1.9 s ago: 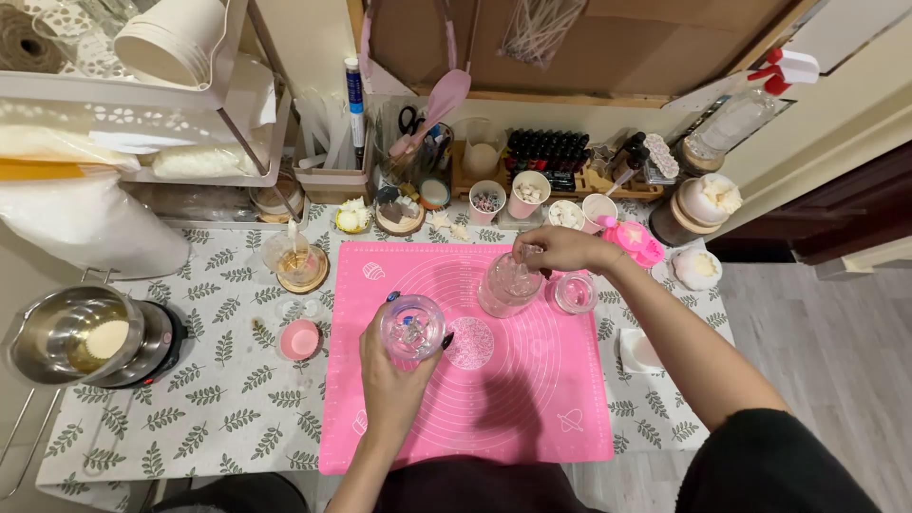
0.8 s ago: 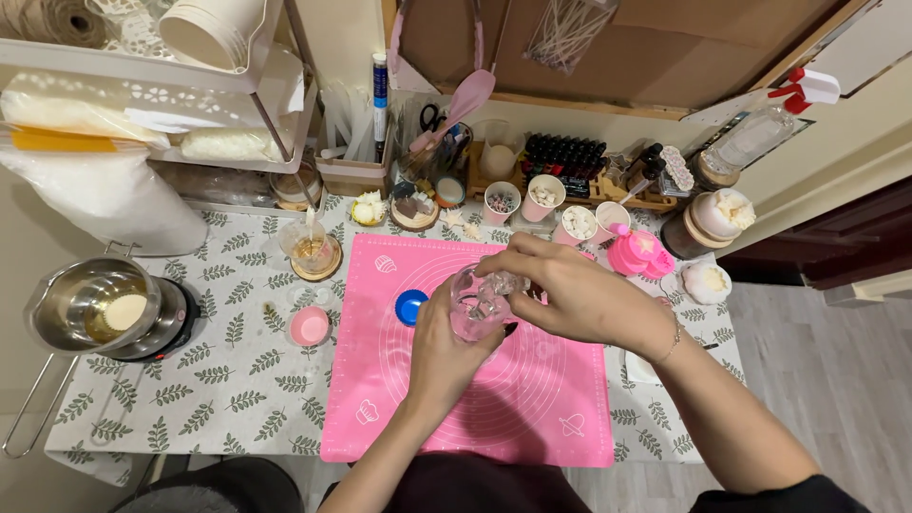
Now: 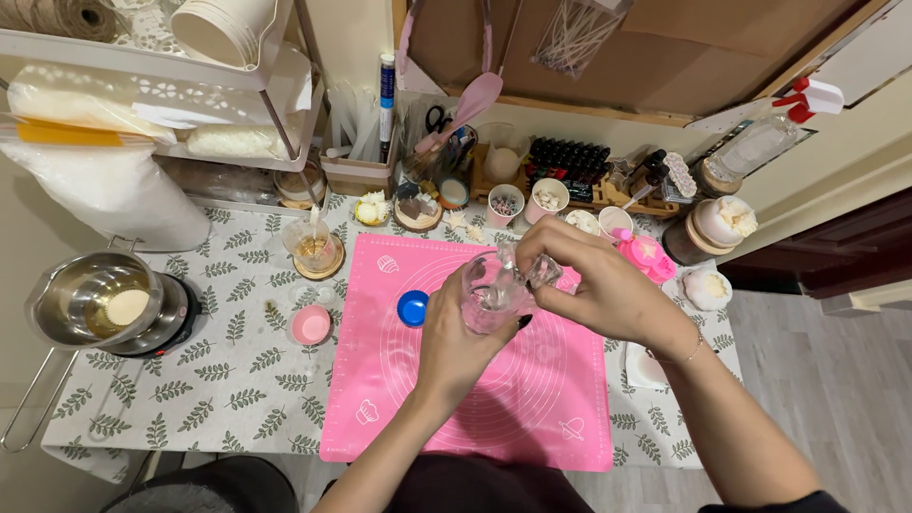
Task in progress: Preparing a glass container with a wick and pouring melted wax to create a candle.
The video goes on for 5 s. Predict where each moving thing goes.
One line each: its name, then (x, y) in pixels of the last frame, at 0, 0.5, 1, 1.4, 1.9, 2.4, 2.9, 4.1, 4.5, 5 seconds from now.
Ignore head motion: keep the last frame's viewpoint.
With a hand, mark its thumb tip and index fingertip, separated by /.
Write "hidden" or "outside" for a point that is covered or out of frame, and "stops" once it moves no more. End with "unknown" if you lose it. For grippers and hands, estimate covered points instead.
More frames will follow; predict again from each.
handful of clear gel wax cubes: (533, 269) (555, 259) (518, 286) (557, 261) (524, 297) (522, 290) (519, 283) (545, 282) (531, 270) (530, 291)
left hand: (521, 322)/(474, 261) (528, 322)/(484, 258) (523, 323)/(481, 259) (520, 324)/(477, 261) (510, 314)/(466, 259) (504, 322)/(472, 267) (509, 321)/(465, 265) (507, 334)/(491, 283) (514, 338)/(497, 298) (505, 334)/(489, 308)
right hand: (541, 294)/(528, 269) (565, 290)/(550, 262) (526, 305)/(497, 275) (556, 280)/(533, 249) (533, 319)/(498, 287) (511, 326)/(487, 309) (542, 300)/(495, 274) (569, 291)/(543, 265) (540, 289)/(534, 254) (517, 308)/(526, 282)

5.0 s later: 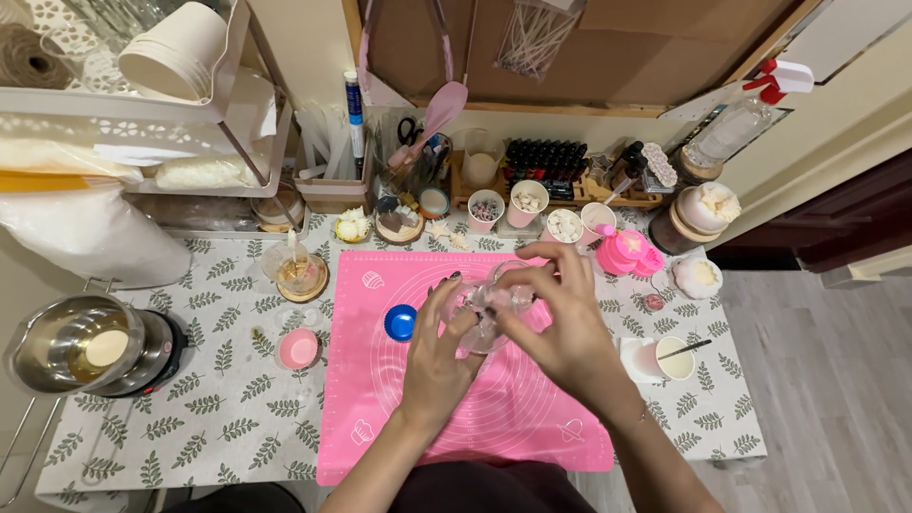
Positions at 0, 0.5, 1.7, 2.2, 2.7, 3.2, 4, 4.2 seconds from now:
clear glass tumbler with wick: (477, 316) (484, 324) (522, 202) (505, 273) (483, 283) (459, 274) (460, 298) (442, 311)
left hand: (494, 338)/(474, 315) (499, 343)/(475, 326) (493, 222)/(524, 127) (483, 293)/(515, 210) (467, 304)/(488, 224) (435, 302)/(449, 208) (432, 323)/(451, 243) (432, 353)/(429, 263)
right hand: (498, 313)/(505, 286) (493, 323)/(503, 281) (551, 62)/(500, 137) (547, 247)/(533, 248) (512, 259)/(500, 261) (513, 170)/(481, 185) (576, 87)/(568, 85) (537, 230)/(535, 232)

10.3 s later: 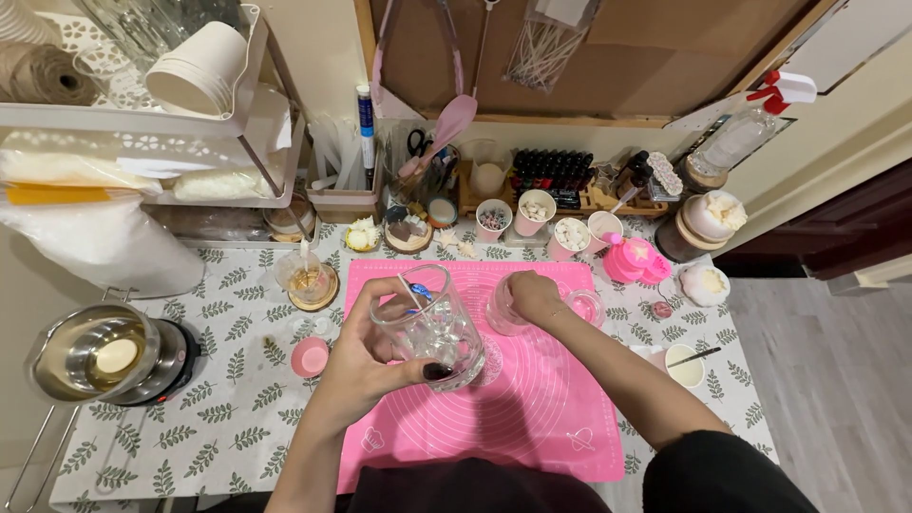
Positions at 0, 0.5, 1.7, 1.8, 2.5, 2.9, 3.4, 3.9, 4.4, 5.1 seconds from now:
clear glass tumbler with wick: (430, 329) (431, 329) (420, 332) (421, 333) (430, 328) (426, 323) (430, 310) (465, 309) (471, 315) (476, 315)
clear gel wax cubes: hidden hidden hidden hidden hidden hidden (543, 259) (528, 251) (484, 295) (489, 305)
left hand: (427, 371)/(410, 293) (430, 369)/(412, 293) (427, 373)/(405, 295) (427, 373)/(405, 296) (435, 367)/(411, 292) (428, 358)/(407, 280) (434, 344)/(414, 270) (477, 359)/(459, 287) (488, 362)/(462, 288) (498, 363)/(457, 282)
right hand: (520, 304)/(518, 294) (520, 299)/(515, 294) (526, 295)/(524, 287) (527, 295)/(525, 287) (521, 292)/(522, 290) (520, 294)/(523, 290) (550, 255)/(540, 257) (548, 264)/(510, 237) (502, 294)/(484, 273) (508, 310)/(500, 308)

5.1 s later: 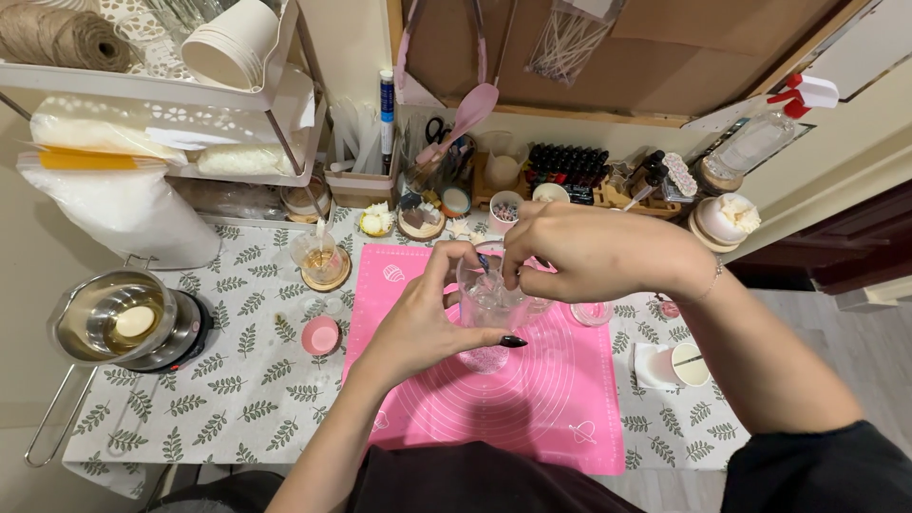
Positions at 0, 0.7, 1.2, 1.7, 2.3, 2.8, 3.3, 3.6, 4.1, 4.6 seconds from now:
clear glass tumbler with wick: (492, 294) (496, 294) (470, 287) (472, 293) (452, 301) (446, 271) (446, 254) (455, 258) (462, 266) (461, 266)
left hand: (511, 340)/(475, 260) (509, 343)/(477, 258) (487, 333)/(447, 252) (463, 336)/(437, 241) (437, 347)/(428, 232) (467, 327)/(416, 236) (468, 306)/(413, 229) (476, 310)/(421, 235) (482, 313)/(429, 240) (482, 310)/(431, 239)
right hand: (526, 288)/(517, 286) (544, 278)/(514, 280) (541, 287)/(534, 280) (520, 302)/(518, 288) (515, 317)/(524, 302) (529, 305)/(529, 299) (532, 306)/(529, 300) (533, 307)/(529, 301) (525, 300)/(528, 297) (532, 302)/(535, 294)

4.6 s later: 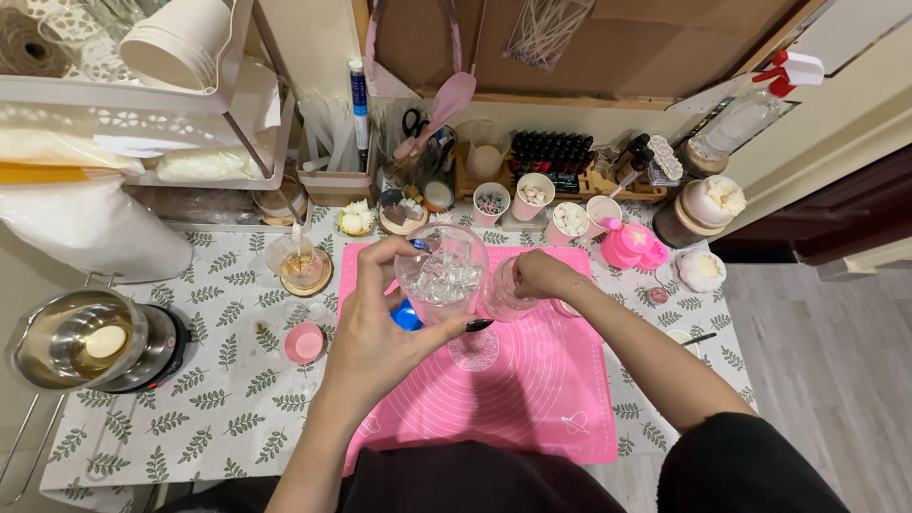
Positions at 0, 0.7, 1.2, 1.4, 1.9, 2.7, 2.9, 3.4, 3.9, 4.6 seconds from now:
clear glass tumbler with wick: (442, 274) (446, 278) (473, 281) (472, 283) (471, 287) (471, 283) (462, 281) (448, 280) (455, 294) (442, 290)
clear gel wax cubes: hidden (533, 244) (518, 244) (479, 253) (453, 284) hidden hidden hidden hidden hidden
left hand: (467, 319)/(408, 247) (470, 323)/(420, 254) (500, 321)/(448, 254) (495, 321)/(441, 254) (497, 320)/(429, 253) (499, 323)/(427, 251) (489, 320)/(413, 243) (480, 320)/(400, 243) (478, 327)/(408, 263) (471, 321)/(396, 261)
right hand: (522, 294)/(525, 285) (528, 258)/(518, 246) (545, 259)/(514, 230) (516, 259)/(490, 234) (468, 305)/(455, 274) (506, 256)/(485, 237) (548, 204)/(541, 190) (517, 287)/(520, 277) (517, 300)/(513, 283) (524, 303)/(518, 293)

